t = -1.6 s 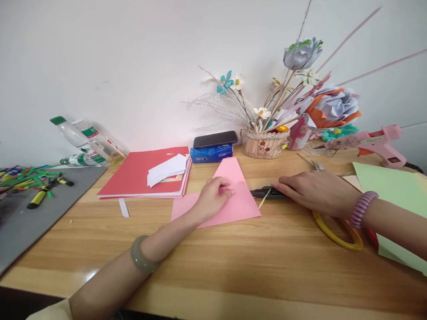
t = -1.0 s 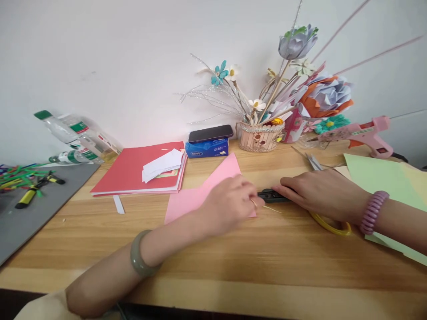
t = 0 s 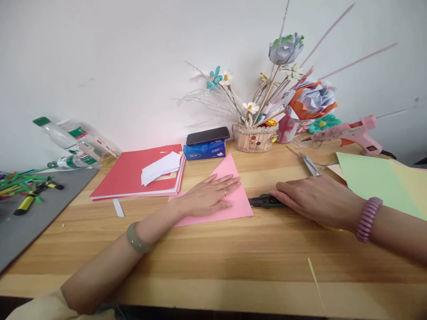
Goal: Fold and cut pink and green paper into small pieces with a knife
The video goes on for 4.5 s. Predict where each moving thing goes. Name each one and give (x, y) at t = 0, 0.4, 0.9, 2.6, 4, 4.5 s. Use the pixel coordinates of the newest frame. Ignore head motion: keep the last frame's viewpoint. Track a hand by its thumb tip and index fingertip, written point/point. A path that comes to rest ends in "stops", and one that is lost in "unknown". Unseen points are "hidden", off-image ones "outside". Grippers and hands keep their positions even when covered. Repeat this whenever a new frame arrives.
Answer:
dark green utility knife: (275, 202) (276, 209) (279, 223) hidden (278, 223) (277, 223)
left hand: (233, 206)/(243, 184) (235, 215)/(243, 184) unknown
right hand: (273, 193)/(290, 202) (275, 208)/(293, 213) (279, 228)/(297, 229) unknown

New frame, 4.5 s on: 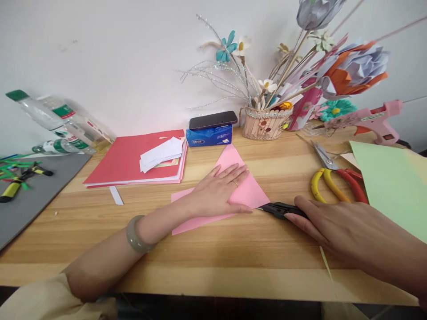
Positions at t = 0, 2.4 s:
dark green utility knife: (290, 212) (350, 213)
right hand: (291, 220)/(302, 216) (354, 226)/(368, 228)

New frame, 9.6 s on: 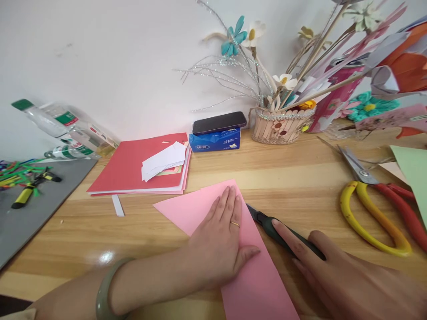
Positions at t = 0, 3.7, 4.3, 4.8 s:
pink folded paper sheet: (230, 240) (230, 229) (233, 230) (230, 227)
scissors with yellow and red handles: (368, 185) (368, 185) (344, 170) (348, 161)
left hand: (257, 248)/(239, 197) (198, 222)/(201, 197) (198, 222)/(202, 200) (198, 222)/(204, 190)

